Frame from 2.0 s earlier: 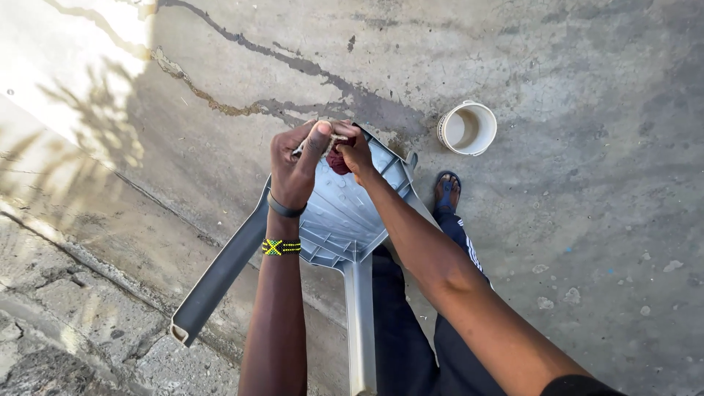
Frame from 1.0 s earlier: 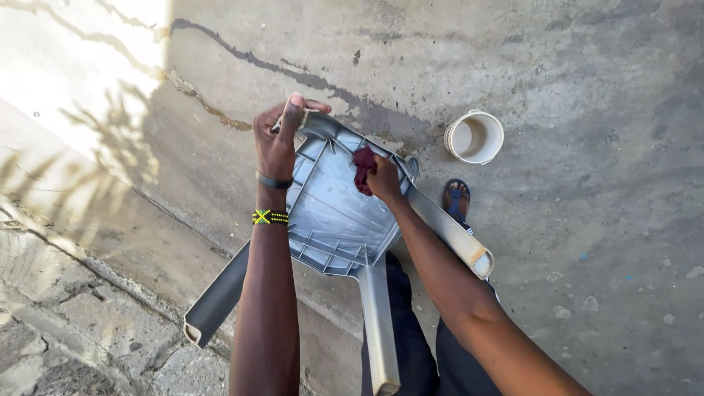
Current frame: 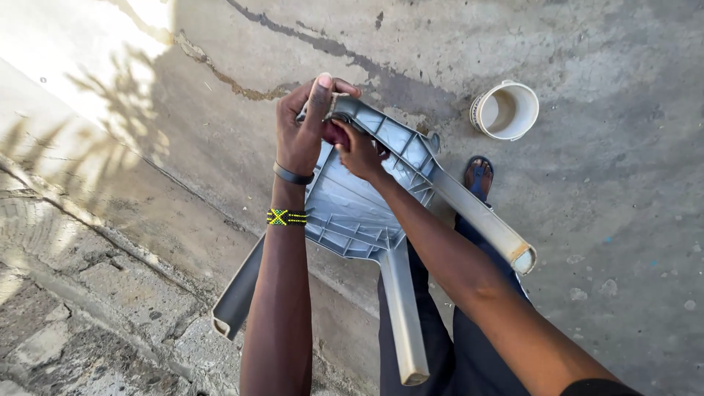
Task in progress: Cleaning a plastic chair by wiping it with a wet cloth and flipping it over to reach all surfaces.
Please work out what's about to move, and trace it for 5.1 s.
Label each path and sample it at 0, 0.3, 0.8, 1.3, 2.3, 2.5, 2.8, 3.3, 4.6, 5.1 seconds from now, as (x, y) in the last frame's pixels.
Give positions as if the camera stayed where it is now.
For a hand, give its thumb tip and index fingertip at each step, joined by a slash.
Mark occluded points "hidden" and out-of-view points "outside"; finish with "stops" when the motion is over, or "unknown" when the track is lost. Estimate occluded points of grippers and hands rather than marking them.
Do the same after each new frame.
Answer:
grey plastic armchair: (357, 192) (369, 186) (369, 190) (370, 185) (371, 201) (375, 205) (376, 199) (388, 221) (397, 225) (402, 225)
maroon cloth: (339, 134) (374, 150) (372, 151) (365, 157) (353, 168) (376, 147) (375, 155) (389, 164) (422, 196) (509, 246)
left hand: (328, 83)/(357, 99) (364, 93)/(392, 105) (369, 60)/(389, 78) (387, 75)/(407, 92) (372, 66)/(398, 83) (361, 71)/(392, 87) (378, 79)/(403, 96) (402, 88)/(417, 104) (408, 109)/(396, 92) (440, 100)/(424, 79)
right hand: (335, 150)/(333, 124) (321, 160)/(330, 138) (321, 162)/(333, 145) (328, 160)/(338, 150) (352, 146)/(356, 139) (386, 130)/(387, 125) (370, 134)/(375, 125) (398, 157)/(402, 157) (430, 214)/(433, 195) (527, 268)/(531, 243)

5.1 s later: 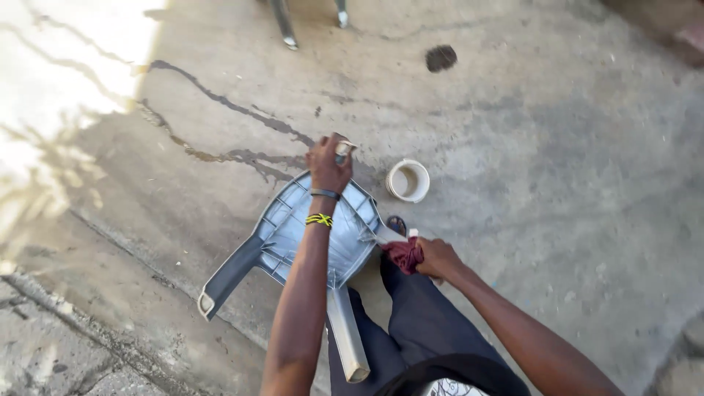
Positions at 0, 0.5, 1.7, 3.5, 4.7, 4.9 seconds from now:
grey plastic armchair: (330, 236) (318, 234) (64, 192) (124, 166) outside outside
maroon cloth: (404, 255) (405, 258) (83, 206) (439, 32) outside outside
left hand: (352, 153)/(342, 140) (319, 294)/(311, 304) (235, 312)/(224, 307) unknown
right hand: (415, 268)/(417, 252) (421, 264)/(421, 258) (64, 136)/(81, 142) outside outside outside

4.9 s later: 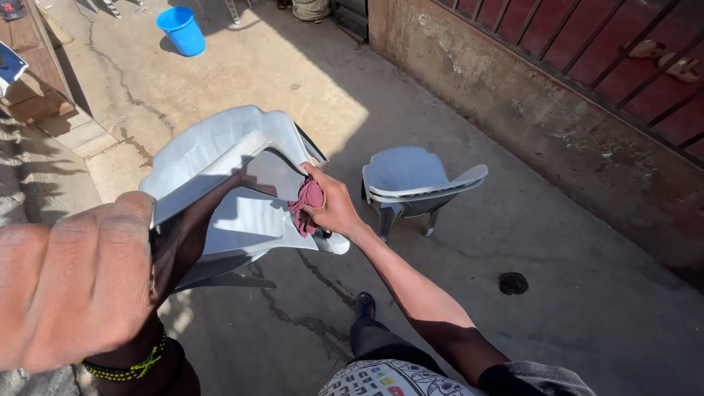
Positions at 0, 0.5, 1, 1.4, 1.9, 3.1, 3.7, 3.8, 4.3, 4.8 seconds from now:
grey plastic armchair: (236, 192) (321, 62) (384, 82) (402, 114) (407, 135) (404, 187) (402, 176) (402, 176) (402, 176) hidden
maroon cloth: (307, 205) (384, 64) hidden hidden hidden (529, 134) (373, 145) (361, 141) (328, 141) (273, 91)
left hand: (165, 197)/(106, 211) outside outside (487, 8)/(482, 21) (497, 68)/(498, 65) (428, 194)/(437, 174) (333, 186)/(336, 187) (293, 207)/(297, 206) (223, 272)/(226, 269) (203, 165)/(209, 163)
right hand: (309, 207)/(301, 166) (377, 60)/(381, 39) (440, 94)/(448, 91) (470, 103)/(478, 102) (468, 108)/(476, 109) (522, 132)/(531, 128) (372, 146)/(376, 127) (360, 142)/(362, 125) (321, 126)/(328, 126) (264, 78)/(281, 75)

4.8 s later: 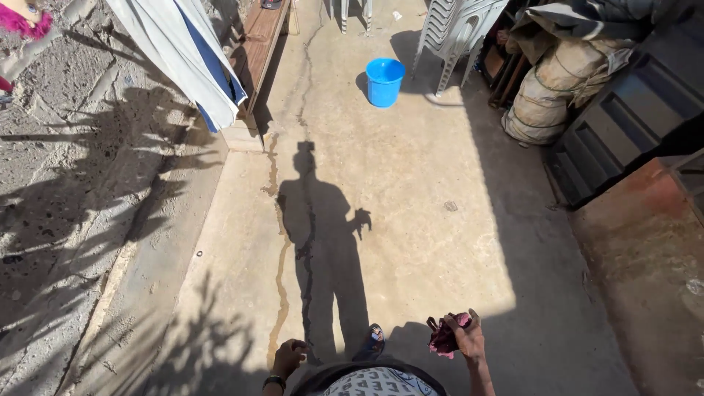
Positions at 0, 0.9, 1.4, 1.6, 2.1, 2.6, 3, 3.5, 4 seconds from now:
maroon cloth: (445, 334) (460, 219) (468, 139) (470, 113) (479, 12) outside outside outside outside
left hand: (298, 350)/(307, 346) (346, 173)/(350, 176) (374, 98)/(377, 100) (372, 94)/(375, 96) (417, 11)/(414, 15) outside outside outside outside
right hand: (446, 317)/(470, 310) (464, 211)/(462, 220) (459, 132)/(461, 141) (473, 102)/(476, 110) (482, 4)/(485, 7) outside outside outside outside

